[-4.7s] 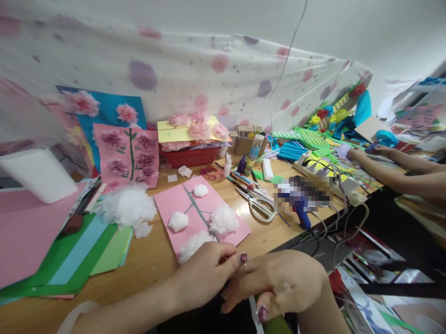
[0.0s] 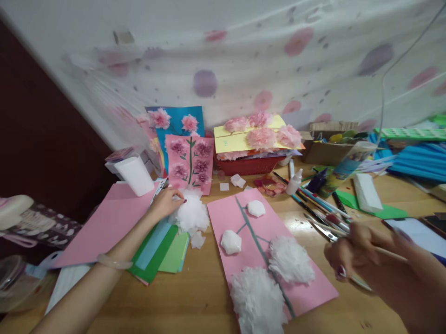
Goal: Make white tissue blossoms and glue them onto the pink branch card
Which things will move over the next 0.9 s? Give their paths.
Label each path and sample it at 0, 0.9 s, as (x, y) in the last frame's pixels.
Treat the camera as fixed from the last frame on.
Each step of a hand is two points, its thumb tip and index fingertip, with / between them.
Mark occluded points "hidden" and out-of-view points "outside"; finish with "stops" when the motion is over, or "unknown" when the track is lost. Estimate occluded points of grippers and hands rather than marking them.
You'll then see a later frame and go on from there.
left hand: (184, 199)/(183, 199) (228, 226)/(225, 214)

